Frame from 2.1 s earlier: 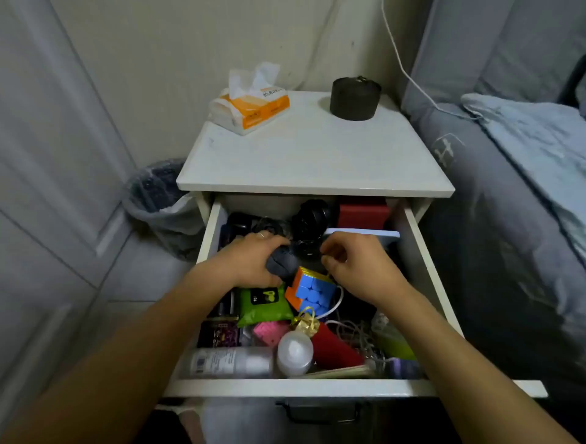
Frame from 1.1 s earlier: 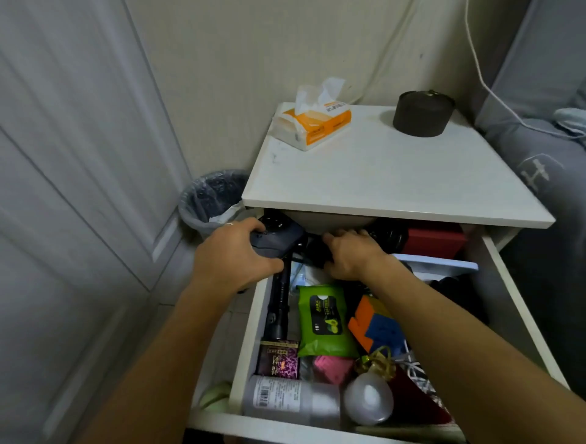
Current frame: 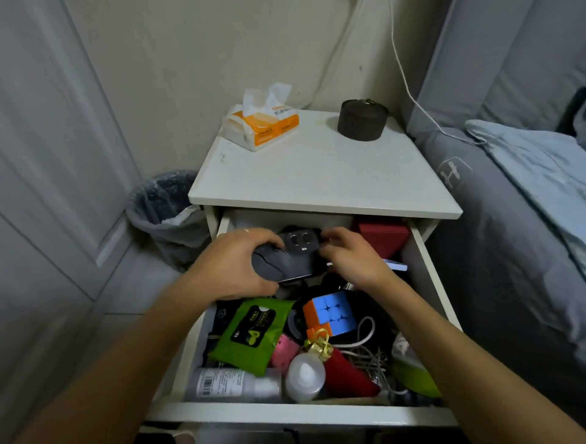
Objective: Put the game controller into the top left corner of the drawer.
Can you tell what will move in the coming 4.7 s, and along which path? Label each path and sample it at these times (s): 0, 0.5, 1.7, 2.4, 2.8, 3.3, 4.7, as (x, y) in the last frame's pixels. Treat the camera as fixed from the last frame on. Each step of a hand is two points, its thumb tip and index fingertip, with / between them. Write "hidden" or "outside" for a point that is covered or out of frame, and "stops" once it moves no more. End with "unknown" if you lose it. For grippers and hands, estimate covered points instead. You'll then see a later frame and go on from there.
dark blue-gray phone case: (286, 257) (296, 255) (254, 219) (249, 224) (241, 221) (253, 223) (278, 247)
black phone case with ring pattern: hidden hidden (271, 265) (259, 277) hidden hidden hidden
left hand: (277, 286)/(283, 248) (289, 284)/(288, 227) (236, 228)/(249, 222) (226, 231)/(245, 220) (217, 230)/(237, 220) (225, 227)/(246, 217) (259, 259)/(274, 234)
right hand: (319, 249)/(315, 239) (314, 243)/(307, 248) (274, 257)/(278, 232) (274, 276)/(263, 266) (229, 261)/(237, 240) (272, 260)/(291, 265) (301, 278)/(307, 273)

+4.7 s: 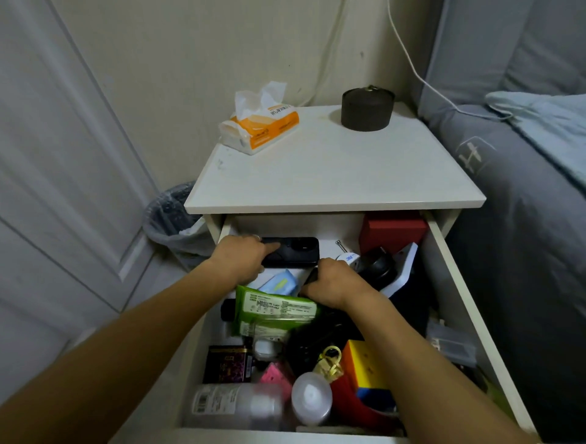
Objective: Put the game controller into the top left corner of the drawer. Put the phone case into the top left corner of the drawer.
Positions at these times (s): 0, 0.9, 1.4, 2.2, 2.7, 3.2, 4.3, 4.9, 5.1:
clear phone case: (275, 334) (275, 334) (285, 325) (278, 267) (297, 256) (287, 249) (286, 256) hidden hidden
light blue phone case: (401, 270) (401, 270) (401, 270) (401, 270) (401, 270) (401, 270) (401, 270) (341, 253) (305, 243)
left hand: (265, 265)/(279, 238) (269, 291)/(261, 283) (288, 320)/(297, 311) (256, 255)/(265, 253) (281, 267)/(289, 264) (265, 257)/(271, 256) (402, 297)/(388, 278) (295, 272)/(317, 263) (295, 287)/(299, 260)
right hand: (307, 284)/(314, 277) (355, 311)/(329, 295) (353, 309)/(326, 288) (307, 257)/(307, 268) (322, 254)/(328, 246) (321, 272)/(317, 264) (452, 304)/(422, 278) (392, 246)/(378, 260) (338, 262)/(332, 267)

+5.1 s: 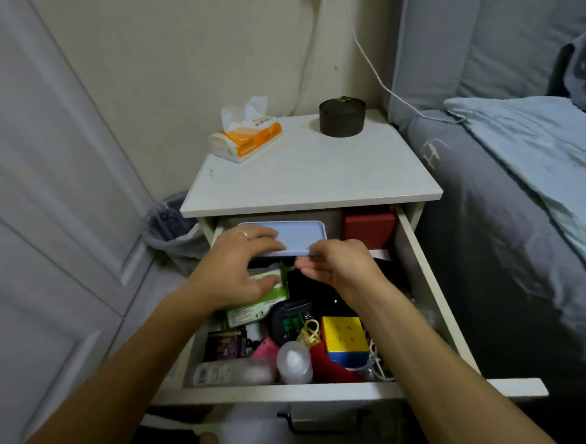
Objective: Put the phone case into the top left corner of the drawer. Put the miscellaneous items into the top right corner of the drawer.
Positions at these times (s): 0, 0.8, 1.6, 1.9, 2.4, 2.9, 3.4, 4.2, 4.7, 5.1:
light blue phone case: (284, 237) (269, 243) (265, 242) (265, 244) (262, 244) stops
Rubik's cube: (345, 341) (345, 341) (345, 341) (345, 341) (345, 341) (345, 341) (345, 341) (324, 325) (260, 305) (252, 326)
left hand: (276, 274)/(279, 251) (261, 257)/(260, 253) (248, 250)/(247, 249) (239, 254)/(249, 241) (234, 254)/(242, 258) (233, 255)/(241, 259) (271, 256)/(281, 251) (324, 347)/(313, 321) (254, 323)/(266, 290) (278, 327)/(277, 298)
right hand: (312, 251)/(308, 256) (314, 267)/(307, 260) (288, 253)/(292, 247) (286, 259)/(290, 251) (292, 260)/(292, 251) (289, 258)/(292, 249) (306, 251)/(300, 244) (391, 317)/(368, 286) (333, 277)/(327, 270) (304, 282)/(313, 265)

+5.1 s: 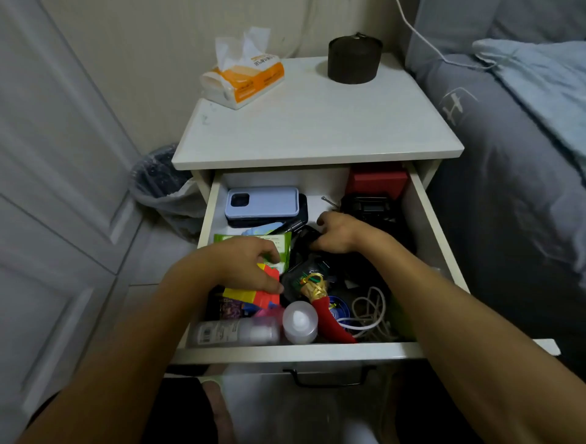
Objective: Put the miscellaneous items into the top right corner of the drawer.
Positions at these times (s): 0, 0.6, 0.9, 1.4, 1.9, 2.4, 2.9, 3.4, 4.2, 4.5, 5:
Rubik's cube: (256, 287) (249, 294) (261, 277) (223, 274) stops
black zip case: (378, 248) (378, 248) (378, 248) (378, 248) (378, 248) (378, 248) (378, 248) (378, 248) (378, 248) (374, 243) (360, 210)
yellow-green tape roll: (415, 321) (415, 321) (415, 321) (415, 321) (415, 321) (415, 321) (405, 307) (402, 305) (412, 265) (411, 297) (414, 271)
red pouch with gold ornament: (327, 318) (327, 318) (327, 318) (327, 318) (327, 318) (327, 318) (327, 318) (327, 331) (324, 299) (323, 305) (323, 305)
left hand: (285, 289)/(282, 259) (281, 272)/(272, 239) (277, 300)/(277, 265) (284, 254)/(293, 249) (302, 328)/(327, 312) (318, 303)/(324, 290) (358, 309)/(346, 273) (339, 329)/(338, 325) (332, 278)/(349, 271) (365, 261)/(375, 224) (351, 219)/(347, 203)
right hand: (309, 243)/(318, 226) (294, 249)/(300, 258) (291, 316)/(289, 270) (349, 271)/(330, 255) (391, 280)/(360, 255) (395, 294)/(370, 253) (398, 318)/(388, 271) (404, 307)/(400, 290) (418, 227)/(417, 247) (414, 269)/(421, 287) (400, 275)/(420, 266)

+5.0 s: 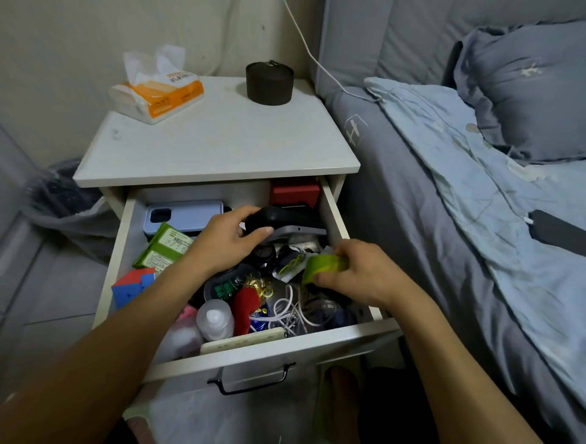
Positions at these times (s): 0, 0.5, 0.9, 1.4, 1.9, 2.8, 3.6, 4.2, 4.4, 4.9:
black phone case with ring pattern: hidden hidden hidden (212, 274) (228, 244) (207, 220) (213, 224) (195, 213) (189, 212) (190, 212)
green wet wipes pack: (165, 250) (165, 250) (192, 249) (172, 231) (184, 261) (194, 258) stops
black zip case: (279, 219) (290, 257) stops
yellow-green tape roll: (325, 270) (318, 310) stops
left hand: (270, 228)/(267, 213) (246, 260)/(247, 247) (199, 273)/(197, 249) (181, 238)/(169, 212) (181, 268)/(191, 252) (184, 226)/(182, 202) (186, 222)/(194, 212) (184, 220)/(190, 212) stops
right hand: (311, 275)/(328, 265) (306, 252)/(303, 244) (250, 244)/(252, 236) (225, 265)/(234, 249) (244, 215)/(248, 214) (241, 212)/(240, 212) (239, 227)/(227, 226) (231, 218)/(232, 220) (239, 226)/(236, 226) (231, 234)/(225, 219)

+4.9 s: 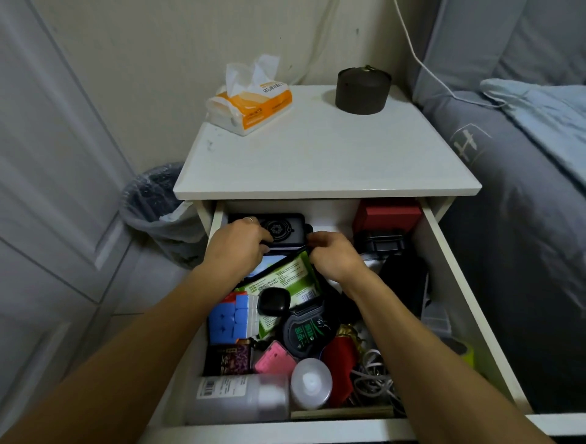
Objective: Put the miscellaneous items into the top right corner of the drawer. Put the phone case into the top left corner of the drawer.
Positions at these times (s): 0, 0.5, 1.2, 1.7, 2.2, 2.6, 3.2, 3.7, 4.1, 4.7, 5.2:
black phone case with ring pattern: (273, 230) (268, 229) (268, 229) (268, 229) (268, 229) (268, 229) (268, 229) (268, 229) (271, 221) (271, 216) (271, 236)
gray phone case: hidden hidden hidden hidden (404, 296) (385, 291) (334, 252) (308, 250) (320, 246) (337, 236) (344, 244)
black zip case: (403, 282) (403, 282) (403, 282) (404, 284) (399, 264) (346, 283) (310, 306) stops
yellow-green tape roll: (433, 379) (433, 379) (427, 366) (403, 344) stops
red pouch with gold ornament: (340, 365) (340, 365) (326, 332) (338, 354) stops
left hand: (266, 238)/(272, 233) (304, 268)/(308, 259) (313, 307)/(333, 311) (384, 299)/(391, 279) (404, 277)/(384, 264) (357, 288)/(350, 278) (310, 228)/(306, 235) (265, 243)/(271, 225) (258, 232)/(270, 222) (242, 240)/(261, 228) (236, 253)/(250, 247)
right hand: (316, 257)/(307, 238) (354, 266)/(335, 248) (414, 354)/(419, 329) (426, 347)/(410, 331) (432, 310)/(423, 306) (402, 302)/(391, 294) (338, 267)/(333, 259) (345, 233)/(357, 222) (360, 238)/(363, 248) (382, 233)/(379, 240) (385, 246)/(380, 249)

